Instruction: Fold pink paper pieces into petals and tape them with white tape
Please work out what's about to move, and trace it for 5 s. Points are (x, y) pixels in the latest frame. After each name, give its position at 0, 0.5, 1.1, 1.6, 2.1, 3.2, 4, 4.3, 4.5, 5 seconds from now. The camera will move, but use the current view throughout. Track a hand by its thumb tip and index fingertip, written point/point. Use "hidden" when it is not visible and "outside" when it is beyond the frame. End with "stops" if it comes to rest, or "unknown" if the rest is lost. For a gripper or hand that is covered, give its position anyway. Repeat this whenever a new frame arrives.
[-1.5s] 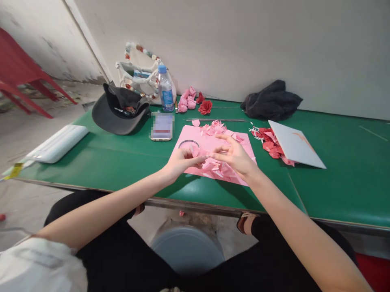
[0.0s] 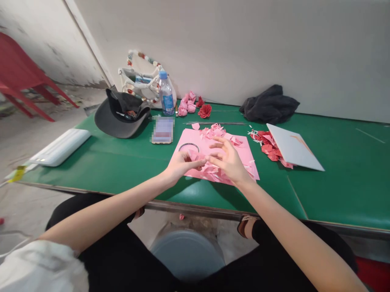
white tape roll: (189, 150) (190, 150) (196, 151) (197, 150) (198, 150) (193, 152) stops
left hand: (208, 162)/(203, 167) (188, 158)/(192, 157) (207, 157)/(208, 151) (205, 158)/(205, 156) (202, 157)/(205, 156) (201, 158)/(202, 154) (207, 161)/(205, 160) (206, 159)/(202, 161) (205, 159)/(197, 164) (206, 158)/(202, 162)
right hand: (208, 157)/(213, 139) (219, 160)/(214, 149) (211, 156)/(207, 142) (212, 154)/(212, 142) (207, 158)/(205, 152) (223, 142)/(223, 128) (207, 156)/(215, 145) (207, 155)/(217, 143) (206, 156)/(216, 144) (205, 159)/(213, 142)

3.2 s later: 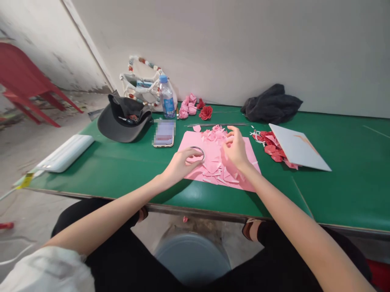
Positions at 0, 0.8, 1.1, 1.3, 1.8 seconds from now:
left hand: (203, 161)/(204, 157) (209, 164)/(208, 163) (208, 162)/(204, 164) (207, 162)/(199, 167) (208, 161)/(204, 165)
right hand: (225, 144)/(225, 129) (209, 159)/(216, 147) (209, 158)/(219, 145) (208, 160)/(218, 146) (207, 163)/(215, 145)

